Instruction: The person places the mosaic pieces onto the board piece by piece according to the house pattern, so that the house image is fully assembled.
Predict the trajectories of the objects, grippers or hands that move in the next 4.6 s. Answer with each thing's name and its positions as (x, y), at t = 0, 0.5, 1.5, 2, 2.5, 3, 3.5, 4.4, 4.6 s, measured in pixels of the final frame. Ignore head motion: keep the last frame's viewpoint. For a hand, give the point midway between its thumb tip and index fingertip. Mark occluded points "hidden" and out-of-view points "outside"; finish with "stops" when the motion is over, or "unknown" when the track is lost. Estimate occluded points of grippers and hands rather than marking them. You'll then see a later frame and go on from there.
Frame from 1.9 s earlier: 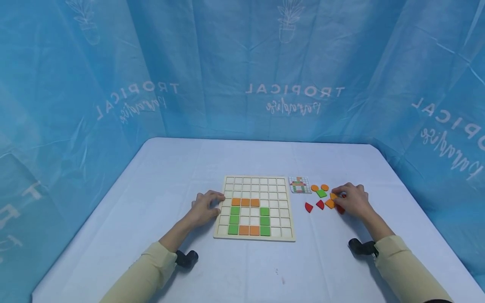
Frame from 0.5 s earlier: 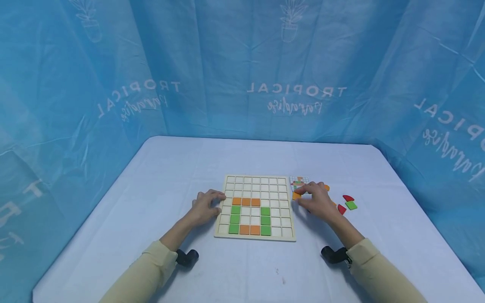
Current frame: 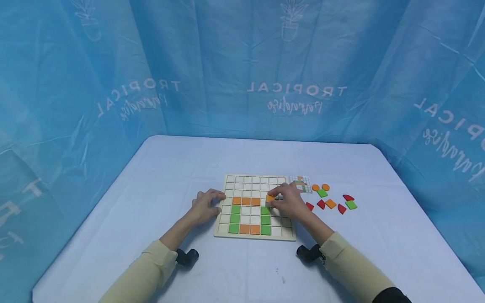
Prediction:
red quarter-circle tile: (342, 209) (342, 209) (342, 209) (342, 209) (342, 209) (342, 209) (340, 208) (321, 200) (295, 197)
right hand: (262, 199) (258, 200) (269, 196) (302, 194) (331, 203) (338, 208) (333, 207) (317, 201) (290, 197)

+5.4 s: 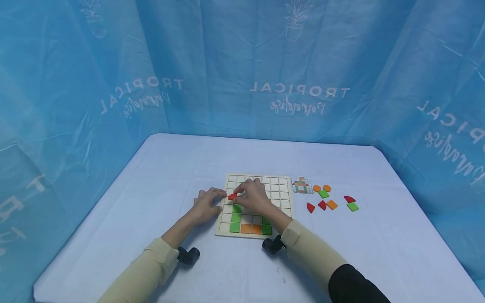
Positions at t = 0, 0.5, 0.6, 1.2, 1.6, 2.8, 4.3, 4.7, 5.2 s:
red quarter-circle tile: (311, 208) (311, 208) (311, 208) (311, 208) (311, 208) (311, 208) (309, 210) (308, 210) (291, 202)
right hand: (229, 197) (226, 197) (226, 197) (226, 198) (234, 195) (309, 204) (304, 210) (301, 210) (283, 202)

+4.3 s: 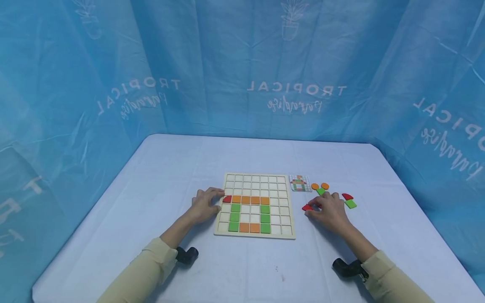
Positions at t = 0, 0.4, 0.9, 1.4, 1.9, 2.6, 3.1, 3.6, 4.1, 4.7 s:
red quarter-circle tile: (307, 208) (306, 208) (289, 201) (277, 198) stops
right hand: (302, 209) (299, 208) (281, 201) (269, 199) (267, 201) (281, 195) (315, 197) (323, 201) (316, 202) (308, 200)

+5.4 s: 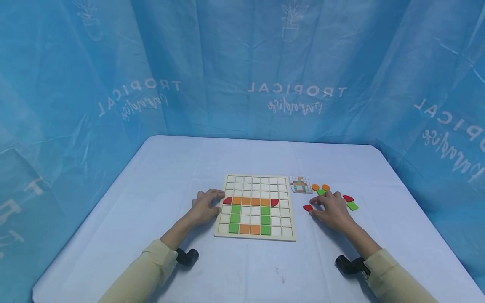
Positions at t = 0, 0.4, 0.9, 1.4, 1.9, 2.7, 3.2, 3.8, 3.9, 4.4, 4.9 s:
red quarter-circle tile: (308, 208) (309, 209) (305, 209) (304, 210) (282, 196) (238, 190) stops
right hand: (304, 206) (305, 210) (301, 207) (300, 210) (278, 197) (235, 190) (235, 191) (238, 186) (244, 183) (269, 191) (274, 203)

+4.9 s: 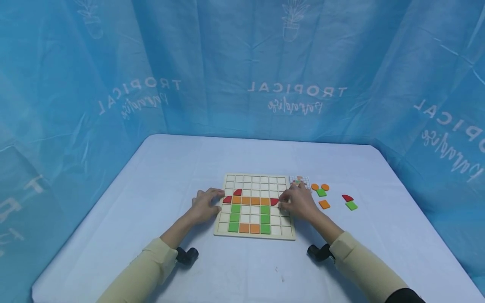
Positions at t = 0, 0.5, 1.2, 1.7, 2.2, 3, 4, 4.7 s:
right hand: (274, 203) (270, 201) (267, 201) (265, 201) (265, 199) (265, 204) (267, 201) (284, 198)

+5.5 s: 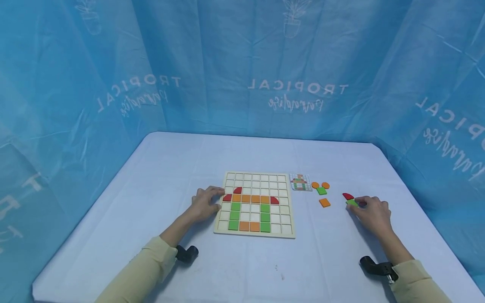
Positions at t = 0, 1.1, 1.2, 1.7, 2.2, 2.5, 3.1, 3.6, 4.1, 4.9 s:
green square tile: (352, 203) (336, 197) (325, 193) (271, 184) (247, 185) (246, 188) stops
right hand: (346, 203) (331, 197) (321, 194) (265, 184) (241, 186) (240, 188) (241, 189) (244, 186) (287, 184) (314, 190)

